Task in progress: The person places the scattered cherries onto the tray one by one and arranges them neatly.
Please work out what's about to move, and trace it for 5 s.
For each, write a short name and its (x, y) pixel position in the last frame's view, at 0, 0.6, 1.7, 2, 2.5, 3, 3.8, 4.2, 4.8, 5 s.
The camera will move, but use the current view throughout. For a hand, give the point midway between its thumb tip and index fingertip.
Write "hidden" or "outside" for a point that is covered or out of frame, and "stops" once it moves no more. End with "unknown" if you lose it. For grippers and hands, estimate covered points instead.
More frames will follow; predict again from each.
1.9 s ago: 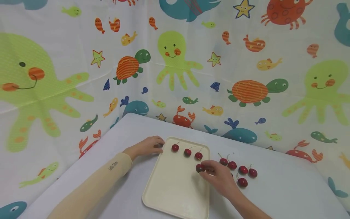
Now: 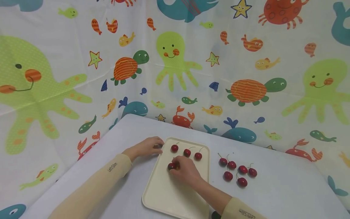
right hand: (168, 167) (165, 166) (164, 166) (167, 165) (176, 167) (190, 170) (213, 173) (218, 174) (220, 174) (223, 174)

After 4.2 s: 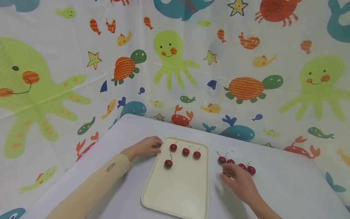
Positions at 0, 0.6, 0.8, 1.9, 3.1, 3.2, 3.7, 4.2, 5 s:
red cherry: (240, 180) (240, 180) (240, 180) (240, 180) (240, 181) (240, 181) (240, 178) (237, 172) (219, 165)
right hand: (218, 171) (220, 172) (222, 171) (235, 172) (236, 182) (236, 182) (236, 180) (233, 174) (215, 165)

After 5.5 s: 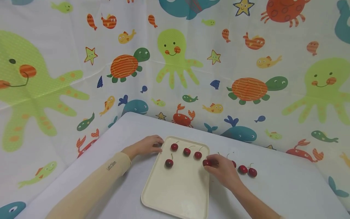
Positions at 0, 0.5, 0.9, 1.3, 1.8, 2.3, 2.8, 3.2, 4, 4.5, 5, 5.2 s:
red cherry: (207, 163) (196, 164) (188, 165) (183, 165) stops
right hand: (203, 164) (192, 164) (183, 166) (178, 166) (177, 167) (176, 167) (186, 166) (202, 167) (224, 173) (228, 177) (226, 178) (225, 178)

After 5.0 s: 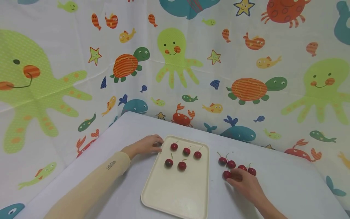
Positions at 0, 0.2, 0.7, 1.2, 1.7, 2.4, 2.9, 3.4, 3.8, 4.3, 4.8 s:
red cherry: (227, 175) (227, 175) (227, 174) (226, 174) (224, 173) (217, 166) (208, 163) (198, 165) (196, 167) stops
right hand: (226, 178) (225, 177) (225, 176) (224, 177) (222, 175) (214, 168) (205, 164) (195, 166) (193, 168) (192, 171) (193, 171)

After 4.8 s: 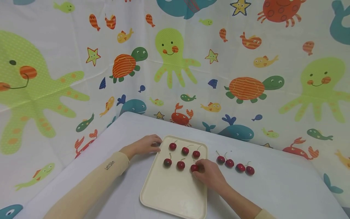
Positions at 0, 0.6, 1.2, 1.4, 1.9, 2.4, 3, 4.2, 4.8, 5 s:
red cherry: (250, 170) (250, 170) (250, 170) (250, 170) (250, 170) (250, 170) (250, 170) (250, 169) (242, 163) (235, 162)
right hand: (191, 170) (194, 168) (208, 165) (214, 165) (233, 166) (254, 167) (252, 170) (248, 170) (240, 165) (232, 164)

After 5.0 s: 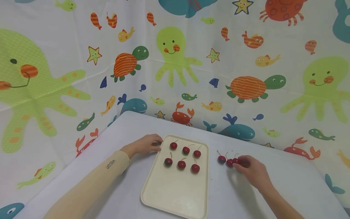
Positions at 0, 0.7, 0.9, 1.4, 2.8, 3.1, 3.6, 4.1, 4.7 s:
red cherry: (237, 162) (210, 163) (204, 164) (189, 169) (165, 180) (164, 178) stops
right hand: (234, 163) (206, 164) (200, 165) (185, 170) (160, 183) (159, 180) (159, 180) (160, 180) (173, 175)

